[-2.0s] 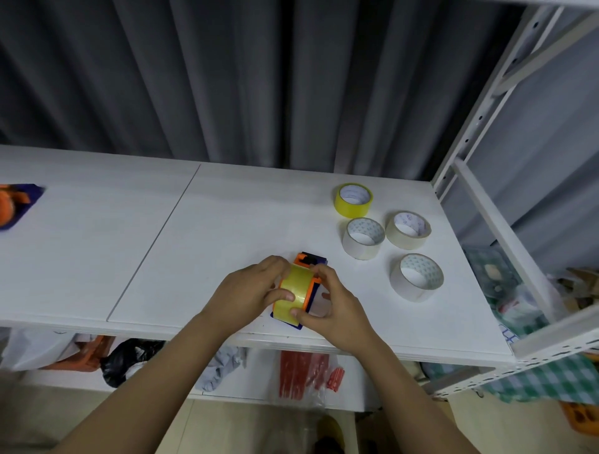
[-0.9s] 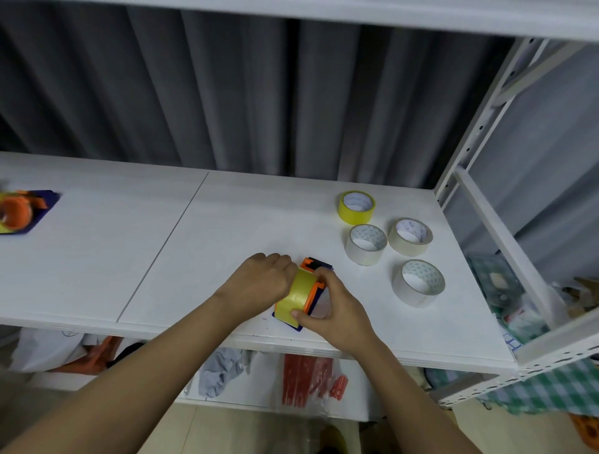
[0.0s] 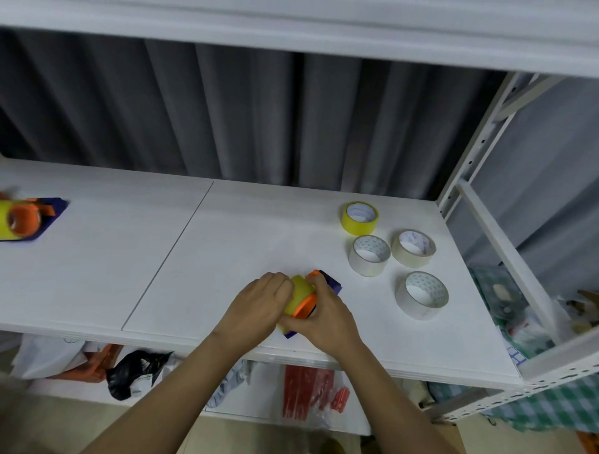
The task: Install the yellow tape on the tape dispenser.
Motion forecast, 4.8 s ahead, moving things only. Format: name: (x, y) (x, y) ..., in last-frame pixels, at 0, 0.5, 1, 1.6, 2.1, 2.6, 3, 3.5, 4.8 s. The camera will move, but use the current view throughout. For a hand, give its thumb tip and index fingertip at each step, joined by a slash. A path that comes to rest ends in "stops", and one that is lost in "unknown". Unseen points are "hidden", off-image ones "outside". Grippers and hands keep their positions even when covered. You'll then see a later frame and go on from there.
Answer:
blue and orange tape dispenser: (312, 296) (306, 301) (297, 311) (290, 304) (293, 309) (284, 291) (270, 271) (298, 262) (277, 317)
translucent yellow tape roll: (298, 296) (287, 298) (286, 294) (289, 289) (298, 293) (305, 286) (334, 288) (315, 283) (301, 268)
left hand: (265, 318)/(281, 305) (266, 284)/(270, 288) (284, 314)/(271, 281) (275, 301)/(261, 268) (273, 258)/(296, 261) (281, 245)/(298, 259) (265, 223)/(274, 232) (302, 230)/(293, 221) (287, 230)/(299, 247)
right hand: (273, 319)/(301, 286) (278, 301)/(301, 279) (274, 311)/(302, 273) (305, 300)/(307, 271) (320, 286)/(307, 270) (289, 303)/(328, 249) (326, 322)/(339, 231) (316, 313)/(319, 214) (277, 309)/(299, 193)

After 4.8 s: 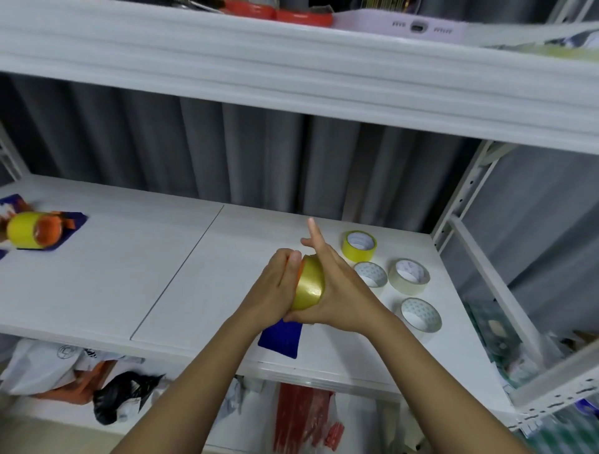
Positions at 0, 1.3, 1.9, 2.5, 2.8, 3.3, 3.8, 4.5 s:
blue and orange tape dispenser: (284, 328) (299, 325) (288, 308) (293, 304) (285, 324) (283, 329) (280, 337) (286, 336)
translucent yellow tape roll: (308, 283) (287, 294) (282, 286) (282, 287) (280, 308) (279, 319) (274, 327) (274, 330)
left hand: (297, 248)/(306, 265) (266, 238)/(273, 279) (259, 251)/(272, 262) (264, 264)/(274, 271) (276, 268)/(284, 286) (285, 292)/(285, 305) (286, 308)/(286, 297) (292, 296)/(293, 298)
right hand: (285, 319)/(310, 217) (302, 279)/(297, 284) (319, 292)/(309, 304) (315, 291)/(301, 296) (314, 293)/(303, 302) (299, 297)/(296, 303) (309, 305)/(299, 312) (299, 295)/(290, 302)

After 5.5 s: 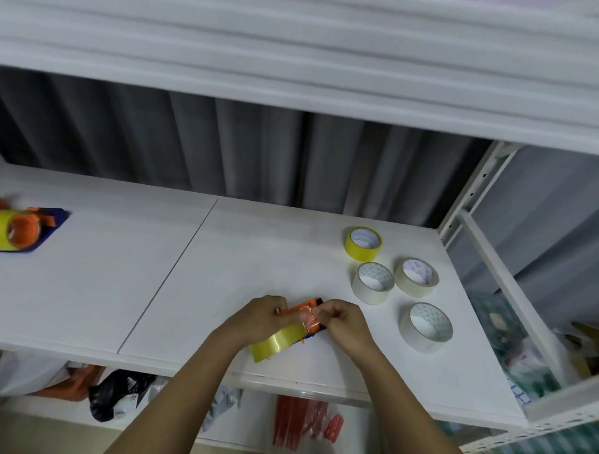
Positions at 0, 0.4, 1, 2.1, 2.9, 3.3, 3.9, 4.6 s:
blue and orange tape dispenser: (304, 316) (309, 315) (304, 317) (293, 321) (297, 321) (298, 323) (300, 324) (301, 334)
translucent yellow tape roll: (278, 340) (282, 339) (281, 335) (267, 336) (271, 327) (273, 328) (276, 330) (275, 344)
left hand: (305, 311)/(277, 320) (302, 314)/(280, 328) (305, 319)/(287, 328) (280, 314)/(277, 326) (287, 310)/(268, 321) (284, 310)/(270, 324) (299, 331)/(272, 326) (286, 334)/(282, 335)
right hand: (319, 316)/(313, 321) (320, 311)/(316, 314) (324, 303)/(323, 306) (331, 307)/(330, 314) (330, 315)/(328, 323) (323, 302)/(322, 312) (328, 310)/(330, 322) (351, 314)/(348, 322)

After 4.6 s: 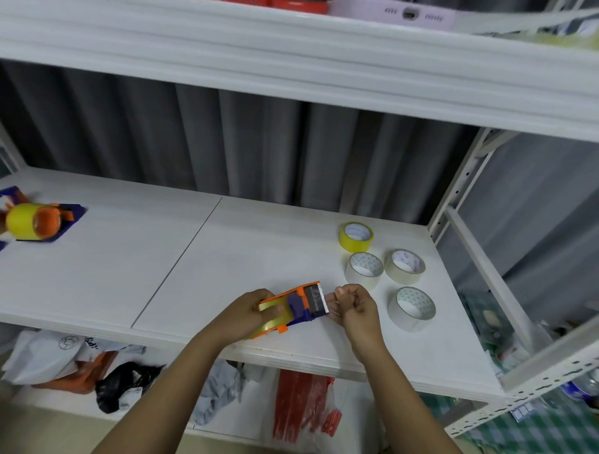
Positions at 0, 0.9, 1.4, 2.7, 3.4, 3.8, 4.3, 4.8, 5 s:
translucent yellow tape roll: (271, 315) (286, 306) (285, 312) (276, 305) (286, 307) stops
left hand: (282, 306)/(279, 308) (306, 308)/(297, 275) (320, 306)/(299, 283) (303, 309)/(287, 281) (315, 310)/(297, 280) stops
right hand: (339, 290)/(337, 297) (341, 276)/(339, 281) (332, 268)/(330, 274) (308, 288)/(307, 283) (316, 298)/(310, 282) (329, 307)/(320, 294) (322, 273)/(321, 286) (319, 275)/(322, 273) (319, 279)/(321, 279)

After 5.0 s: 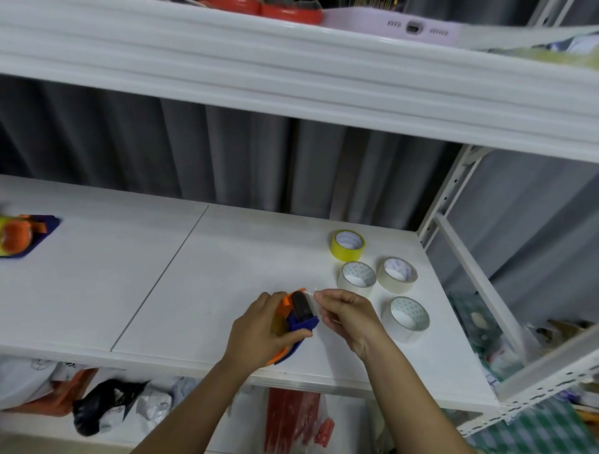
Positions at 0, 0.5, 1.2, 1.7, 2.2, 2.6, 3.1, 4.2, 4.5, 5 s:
blue and orange tape dispenser: (296, 322) (293, 320) (293, 321) (289, 321) (288, 321) (289, 316) (303, 292) (87, 255) (10, 274) outside
translucent yellow tape roll: (279, 325) (275, 324) (275, 325) (272, 327) (270, 327) (271, 323) (292, 329) (67, 269) outside outside
left hand: (310, 330)/(290, 294) (308, 331)/(287, 294) (308, 330)/(287, 295) (304, 332)/(282, 298) (301, 331)/(280, 298) (303, 325)/(280, 294) (297, 289)/(292, 279) (44, 254)/(58, 255) outside outside
right hand: (313, 295)/(315, 295) (310, 295)/(306, 297) (302, 300)/(294, 299) (321, 318)/(310, 316) (318, 319)/(314, 320) (314, 329)/(309, 330) (290, 342)/(301, 292) (52, 249)/(70, 274) (21, 251)/(47, 269) (18, 251)/(25, 264)

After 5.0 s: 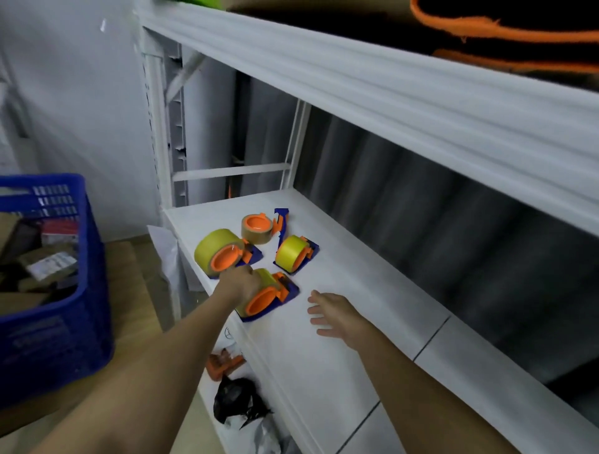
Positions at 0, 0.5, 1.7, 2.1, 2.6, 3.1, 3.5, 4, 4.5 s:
tape dispenser with brown tape: (263, 227) (267, 226) (279, 200) (299, 255) (375, 361) outside outside outside outside
left hand: (257, 263)/(254, 280) (238, 232)/(242, 221) (262, 189)/(237, 187) (274, 242)/(261, 230) (381, 353)/(379, 328) outside outside outside outside
right hand: (311, 293)/(306, 303) (277, 233)/(270, 232) (260, 224)/(260, 225) (296, 254)/(300, 230) (397, 380)/(398, 353) outside outside outside outside

